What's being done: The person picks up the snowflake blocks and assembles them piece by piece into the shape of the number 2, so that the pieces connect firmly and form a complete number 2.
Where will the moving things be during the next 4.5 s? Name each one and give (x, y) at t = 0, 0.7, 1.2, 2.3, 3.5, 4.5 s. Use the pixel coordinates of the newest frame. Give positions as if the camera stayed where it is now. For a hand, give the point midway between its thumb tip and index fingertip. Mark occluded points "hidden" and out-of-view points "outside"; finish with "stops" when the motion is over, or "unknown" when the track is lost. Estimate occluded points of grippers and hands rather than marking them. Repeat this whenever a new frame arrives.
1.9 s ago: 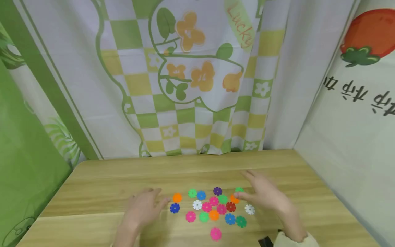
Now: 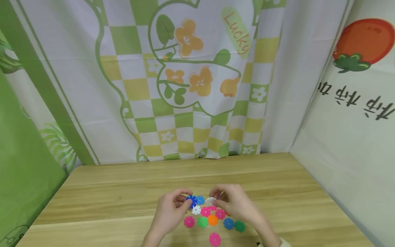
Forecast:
dark blue snowflake block: (191, 202) (194, 203) (194, 206) (185, 206) (180, 206) (186, 202)
white snowflake block: (211, 201) (201, 202) (200, 204) (195, 202) stops
dark green snowflake block: (239, 226) (239, 226) (239, 226) (237, 224) (207, 199) (201, 199)
right hand: (213, 200) (203, 203) (203, 202) (238, 224) (210, 197) (205, 198)

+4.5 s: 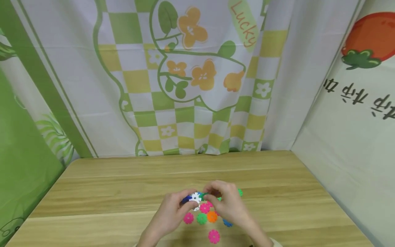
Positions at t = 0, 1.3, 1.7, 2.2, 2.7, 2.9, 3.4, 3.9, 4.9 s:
dark blue snowflake block: (186, 200) (184, 208) (185, 209) (185, 211) (184, 210) (188, 218) (189, 219) (189, 221) (186, 226)
white snowflake block: (196, 198) (189, 204) (188, 204) (188, 204) (187, 204) hidden hidden hidden (187, 220)
dark green snowflake block: (202, 197) (199, 200) (198, 199) (198, 200) (197, 199) (196, 198) (195, 200) (196, 201) (191, 205)
red snowflake block: hidden (229, 208) (228, 206) (228, 204) (216, 199) (212, 197) (206, 198) (206, 199) (201, 202)
right hand: (206, 195) (227, 202) (230, 207) (230, 208) (217, 198) (213, 196) (208, 199) (207, 201) (202, 203)

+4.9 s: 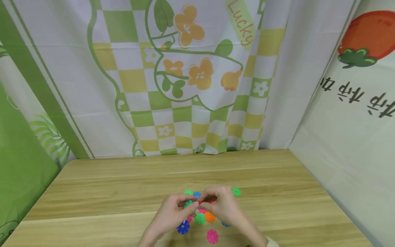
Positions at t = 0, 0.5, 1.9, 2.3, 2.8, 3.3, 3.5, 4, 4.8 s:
dark blue snowflake block: (183, 227) (177, 228) (176, 227) (177, 226) (174, 220) (178, 219) (179, 219) (179, 219) (190, 236)
dark green snowflake block: (188, 205) (184, 205) (183, 204) (184, 203) (183, 201) (185, 200) (185, 200) (184, 200) (188, 218)
light blue snowflake block: (225, 222) (225, 222) (225, 220) (215, 213) (204, 196) (204, 195) (203, 194) (202, 194) (198, 200)
right hand: (200, 203) (204, 203) (226, 219) (216, 208) (207, 193) (207, 192) (207, 191) (206, 192) (200, 194)

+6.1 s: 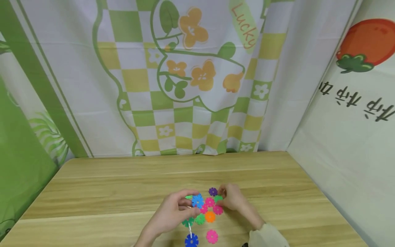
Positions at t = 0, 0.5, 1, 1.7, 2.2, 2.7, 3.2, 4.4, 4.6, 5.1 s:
dark blue snowflake block: (191, 241) (192, 241) (190, 239) (187, 236) (184, 233) (187, 235) (199, 244) stops
white snowflake block: (190, 231) (190, 231) (188, 229) (185, 224) (182, 222) (185, 224) (193, 238) (192, 240) (192, 241) (189, 241)
dark green snowflake block: (188, 221) (188, 221) (187, 219) (185, 215) (182, 214) (185, 215) (188, 228) (187, 231) stops
light blue snowflake block: (197, 201) (197, 202) (196, 200) (193, 198) (191, 196) (193, 197) (192, 209) (192, 212) (192, 214) (191, 216)
light green snowflake block: (218, 199) (218, 199) (213, 198) (202, 196) (199, 194) (200, 195) (201, 201) hidden hidden hidden
left hand: (203, 200) (203, 200) (200, 198) (196, 194) (193, 192) (196, 192) (204, 200) (202, 199) (202, 200) (203, 203)
right hand: (220, 199) (221, 199) (216, 195) (206, 195) (203, 194) (203, 194) (203, 202) (231, 198) (232, 200) (226, 201)

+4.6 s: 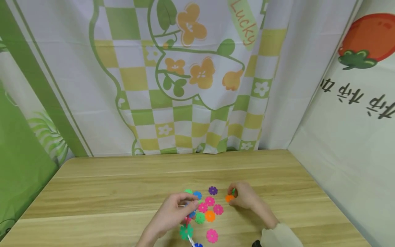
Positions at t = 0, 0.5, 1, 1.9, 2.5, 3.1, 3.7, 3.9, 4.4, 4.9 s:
dark blue snowflake block: (197, 245) (196, 245) (194, 244) (193, 242) (198, 243) (215, 245) (212, 245) stops
white snowflake block: (191, 241) (188, 241) (187, 240) (187, 236) (192, 237) (205, 244) (203, 245) stops
dark green snowflake block: (186, 232) (184, 234) (183, 231) (183, 227) (186, 228) (198, 238) (195, 240) stops
red snowflake block: (188, 221) (186, 223) (185, 221) (185, 218) (186, 219) (194, 228) (193, 230) (193, 229) stops
light blue snowflake block: (191, 213) (191, 215) (189, 213) (187, 206) (188, 208) (193, 219) (191, 219) stops
orange snowflake block: (230, 198) (224, 202) (207, 200) (203, 195) (202, 195) (201, 201) stops
right hand: (232, 199) (226, 200) (211, 197) (207, 192) (206, 192) (204, 195) (217, 184) (224, 183) (234, 186) (236, 190)

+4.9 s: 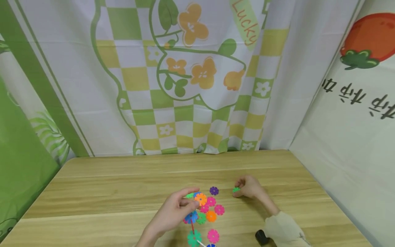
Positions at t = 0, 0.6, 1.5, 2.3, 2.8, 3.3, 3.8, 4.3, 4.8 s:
red snowflake block: (193, 227) (191, 227) (191, 224) (189, 225) (191, 226) (191, 236) (189, 237) stops
light blue snowflake block: (191, 217) (191, 217) (189, 213) (188, 214) (188, 216) (187, 227) (185, 227) stops
orange snowflake block: (201, 200) (201, 199) (196, 196) (197, 197) (197, 198) (192, 205) (190, 205) stops
light green snowflake block: (236, 190) (228, 192) (207, 193) (206, 195) (205, 195) (203, 202) (202, 202) stops
right hand: (237, 190) (230, 188) (210, 193) (209, 196) (208, 195) (206, 202) (210, 189) (219, 206) (222, 210)

